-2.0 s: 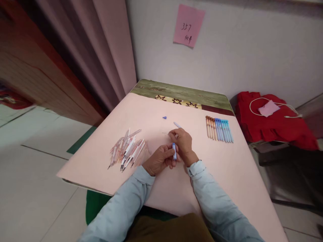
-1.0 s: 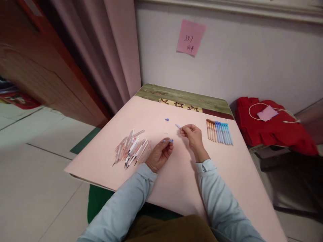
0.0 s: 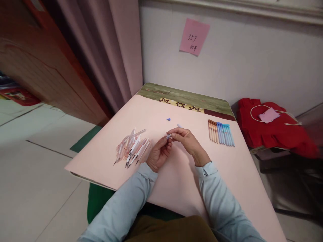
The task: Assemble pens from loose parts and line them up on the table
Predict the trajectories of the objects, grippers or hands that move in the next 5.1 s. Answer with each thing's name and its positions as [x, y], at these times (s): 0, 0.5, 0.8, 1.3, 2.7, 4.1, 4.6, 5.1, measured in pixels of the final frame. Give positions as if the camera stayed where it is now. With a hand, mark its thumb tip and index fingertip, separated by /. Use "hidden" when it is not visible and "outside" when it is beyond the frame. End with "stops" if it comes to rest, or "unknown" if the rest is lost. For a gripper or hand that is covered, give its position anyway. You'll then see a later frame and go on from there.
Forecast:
tiny metal spring: [170, 135] hidden hidden hidden [174, 129] [180, 133] stops
right hand: [171, 136]/[168, 134] [172, 137]/[170, 135] [172, 139]/[171, 137] [181, 132]/[181, 133] [178, 132]/[176, 130] [186, 130]/[188, 129] [186, 127]/[186, 127] [186, 129]/[186, 130]

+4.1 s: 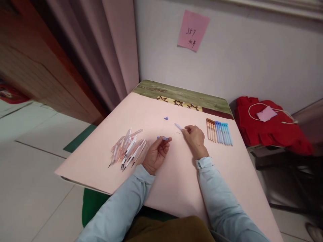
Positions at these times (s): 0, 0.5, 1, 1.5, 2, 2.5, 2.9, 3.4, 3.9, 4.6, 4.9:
light blue pen barrel with blue end: [163, 138] [163, 138] [162, 139] [170, 144] [170, 143] [174, 148] [174, 148] [173, 148] [173, 147] [173, 147] [170, 144]
pale blue pen grip section: [179, 127] [179, 127] [179, 127] [179, 125] [169, 146] [170, 156] [169, 156] [166, 156] [167, 154] [169, 154] [167, 151]
white ink refill: hidden hidden hidden hidden hidden [123, 141] [128, 138] [131, 138] [138, 137] [147, 125] [169, 112]
left hand: [162, 138]/[165, 139] [162, 136]/[164, 140] [161, 137]/[162, 140] [169, 140]/[171, 143] [172, 142]/[176, 143] [176, 147]/[179, 149] [177, 148]/[179, 149] [174, 147]/[177, 149] [174, 145]/[177, 150] [175, 145]/[176, 150] [171, 142]/[172, 145]
right hand: [184, 130]/[186, 129] [184, 126]/[184, 127] [184, 129]/[184, 130] [185, 128]/[186, 129] [178, 151]/[181, 151] [149, 133]/[146, 133] [137, 128]/[131, 129] [138, 130]/[139, 131] [143, 130]/[144, 130] [155, 117]/[155, 119] [180, 111]/[180, 110]

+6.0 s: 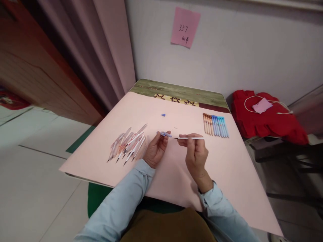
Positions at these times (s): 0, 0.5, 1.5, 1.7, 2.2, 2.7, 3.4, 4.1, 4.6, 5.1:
pale blue pen grip section: [168, 135] [168, 135] [186, 143] [183, 144] [184, 142] [182, 143] [181, 143] [178, 144] [180, 145] [174, 146]
white ink refill: [190, 138] [177, 139] [178, 134] [174, 139] hidden hidden hidden hidden hidden hidden
left hand: [159, 133]/[164, 132] [160, 133]/[165, 133] [164, 133]/[166, 135] [165, 133]/[167, 135] [168, 135]/[168, 137] [167, 135]/[168, 137] [169, 137]/[168, 136] [169, 136]/[171, 137] [170, 138]/[172, 138] [171, 139]/[172, 140]
right hand: [190, 140]/[188, 137] [177, 140]/[175, 137] [183, 141]/[182, 139] [180, 144]/[178, 140] [181, 142]/[182, 138] [178, 142]/[180, 143] [180, 144]/[182, 143] [177, 145]/[180, 142] [175, 146]/[179, 145] [176, 147]/[172, 154]

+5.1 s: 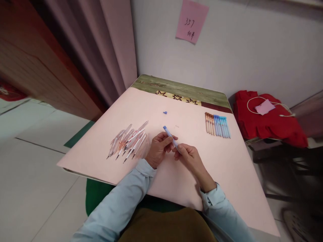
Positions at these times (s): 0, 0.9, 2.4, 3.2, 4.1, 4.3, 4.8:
light blue pen barrel with blue end: [168, 132] [177, 138] [177, 132] [171, 133] [221, 123] [208, 119] [219, 120]
pale blue pen grip section: [176, 145] [169, 153] [170, 146] [174, 145] [221, 131] [208, 127] hidden
small blue pen top: [165, 113] [164, 113] [180, 124] [169, 123] [222, 114] [208, 111] [220, 112]
right hand: [178, 145]/[174, 152] [166, 114]/[165, 113] [182, 124]/[179, 122] [174, 151]/[176, 151] [222, 132]/[222, 134] [209, 129]/[209, 132] [220, 128]/[219, 131]

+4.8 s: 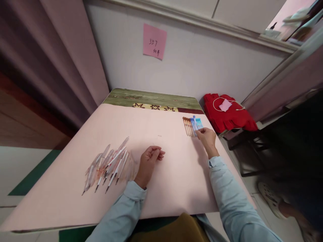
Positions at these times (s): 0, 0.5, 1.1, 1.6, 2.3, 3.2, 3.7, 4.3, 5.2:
light blue pen barrel with blue end: [195, 124] [202, 125] [198, 123] [195, 122] stops
small blue pen top: [194, 117] [201, 119] [198, 116] [195, 116] [192, 117] stops
left hand: [160, 150]/[161, 149] [160, 150]/[161, 150] [192, 137]/[191, 126] [194, 134]/[195, 125] [193, 133]/[192, 125] [192, 134]/[193, 125] [192, 134]/[193, 125] stops

